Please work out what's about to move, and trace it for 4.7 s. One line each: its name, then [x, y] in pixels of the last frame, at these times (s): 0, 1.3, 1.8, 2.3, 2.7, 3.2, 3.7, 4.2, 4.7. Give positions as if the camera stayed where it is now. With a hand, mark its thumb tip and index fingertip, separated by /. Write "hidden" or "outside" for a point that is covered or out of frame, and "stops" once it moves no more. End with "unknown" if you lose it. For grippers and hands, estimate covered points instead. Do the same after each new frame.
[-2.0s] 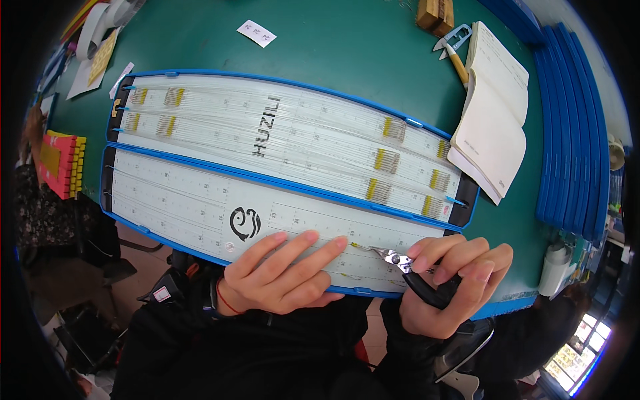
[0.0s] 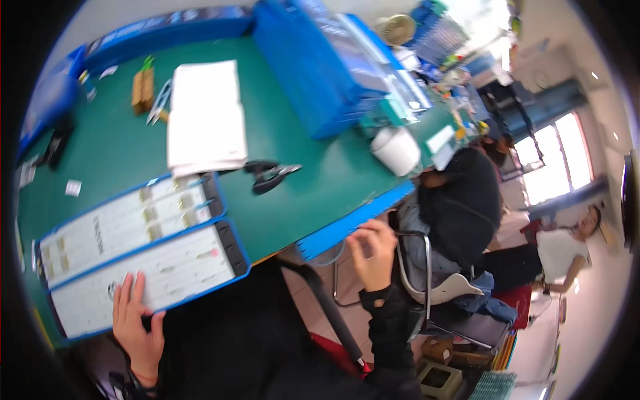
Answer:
right hand: [351, 239]/[357, 236] [302, 146]/[303, 135] [132, 99]/[129, 94] [124, 329]/[76, 297] [124, 344]/[93, 330] [62, 287]/[57, 286] [72, 301]/[69, 300] [66, 303]/[64, 301] [68, 313]/[68, 307]

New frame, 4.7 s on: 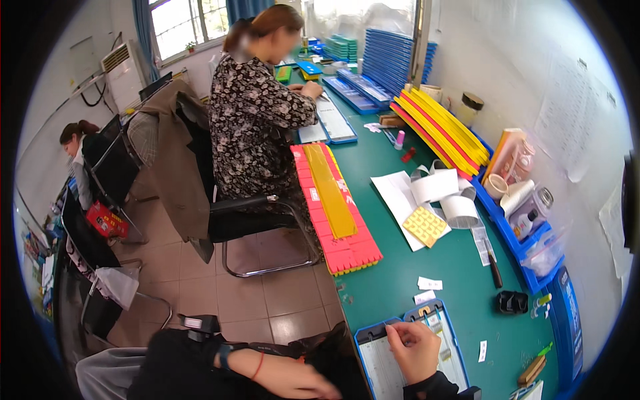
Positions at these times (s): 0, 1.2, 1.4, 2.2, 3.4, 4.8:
left hand: [311, 397]/[341, 397] [375, 329]/[389, 316] [375, 327]/[388, 317] [378, 324]/[392, 316] [372, 337]/[392, 326] [358, 350]/[391, 337]
right hand: [388, 330]/[392, 330] [394, 334]/[398, 336] [394, 334]/[397, 335] [397, 329]/[400, 334] [485, 352]/[487, 345] [505, 392]/[511, 388]

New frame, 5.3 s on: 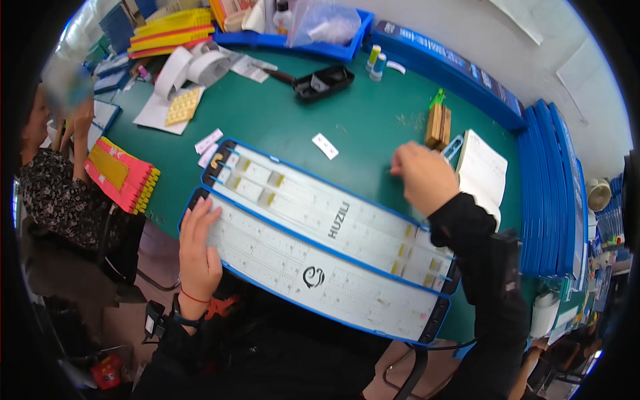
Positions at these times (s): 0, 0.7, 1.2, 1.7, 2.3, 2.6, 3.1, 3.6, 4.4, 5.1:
black-handled cutting pliers: [480, 274] [480, 274] [496, 277] [426, 295] [420, 300] [421, 302] [419, 301] [419, 301] hidden hidden
left hand: [206, 248]/[216, 210] [359, 331]/[364, 290] [369, 331]/[366, 297] [368, 329]/[365, 303] [369, 330]/[366, 301] [367, 330]/[363, 302] [363, 331]/[362, 303] [364, 331]/[361, 303] [349, 325]/[352, 294] [224, 352]/[227, 340]
right hand: [403, 167]/[402, 165] [402, 292]/[407, 283] [478, 290]/[505, 260] [481, 288]/[466, 286] [478, 290]/[457, 293] [473, 289]/[458, 295] [472, 289]/[455, 294] [473, 294]/[458, 296] [361, 131]/[360, 128] [402, 123]/[398, 114]

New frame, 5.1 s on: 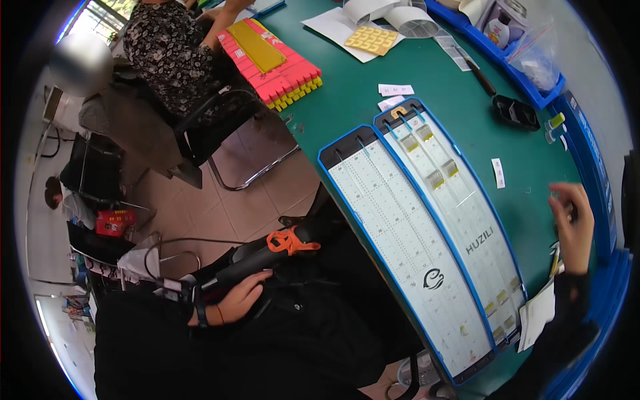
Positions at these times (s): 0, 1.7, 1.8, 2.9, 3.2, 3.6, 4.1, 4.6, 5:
black-handled cutting pliers: hidden hidden hidden hidden hidden hidden [497, 368] [486, 364] [481, 360]
left hand: [264, 289]/[274, 279] [426, 347]/[456, 322] [425, 349]/[456, 322] [424, 354]/[458, 328] [432, 356]/[473, 326] [427, 354]/[464, 325] [436, 363]/[468, 334] unknown
right hand: [553, 203]/[556, 193] [518, 209]/[522, 209] [518, 209]/[522, 210] [483, 339]/[486, 333] [479, 343]/[483, 333] [491, 356]/[500, 365] [520, 382]/[517, 370] [517, 382]/[506, 372] [518, 380]/[504, 374]

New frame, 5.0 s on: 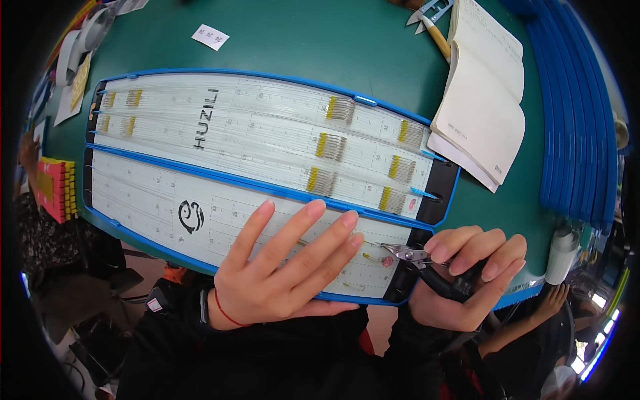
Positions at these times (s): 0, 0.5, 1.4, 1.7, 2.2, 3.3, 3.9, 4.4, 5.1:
black-handled cutting pliers: [428, 266] [429, 274] [429, 277] [429, 276] [427, 277] [428, 277] [452, 275] [497, 242] [497, 242]
left hand: [354, 303]/[346, 243] [347, 306]/[340, 250] [349, 308]/[343, 256] [349, 300]/[326, 281] [347, 300]/[324, 282] [348, 302]/[305, 294] [347, 304]/[310, 294] [316, 287]/[291, 277] [325, 276]/[318, 269]
right hand: [524, 262]/[488, 267] [523, 271]/[492, 276] [521, 278]/[489, 281] [518, 277]/[487, 280] [521, 280]/[486, 281] [521, 279]/[489, 280] [529, 284]/[510, 278] [430, 263]/[475, 227] [485, 304]/[491, 308]

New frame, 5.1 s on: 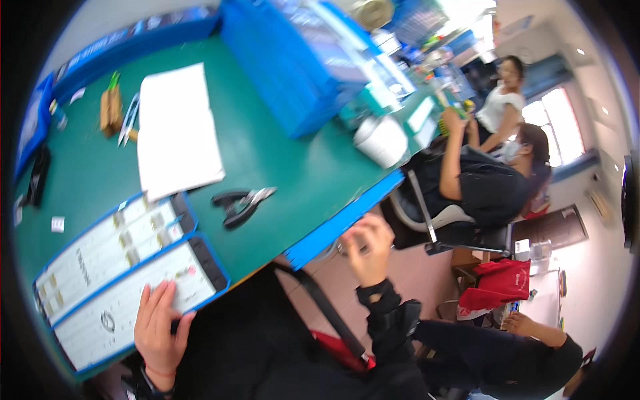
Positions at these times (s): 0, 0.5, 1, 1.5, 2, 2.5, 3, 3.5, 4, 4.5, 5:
left hand: [187, 314]/[175, 312] [229, 365]/[218, 329] [117, 391]/[134, 398] [97, 333]/[113, 326] [101, 339]/[126, 355] [78, 330]/[112, 325] [85, 326]/[101, 326] [198, 367]/[163, 316] [266, 277]/[228, 240] [263, 245]/[236, 222] [230, 286]/[200, 215]
right hand: [345, 236]/[352, 233] [237, 367]/[239, 382] [113, 176]/[121, 165] [600, 312]/[498, 332] [101, 300]/[99, 296] [127, 352]/[111, 319] [109, 316]/[133, 316] [113, 144]/[116, 149] [106, 158]/[106, 154] unknown

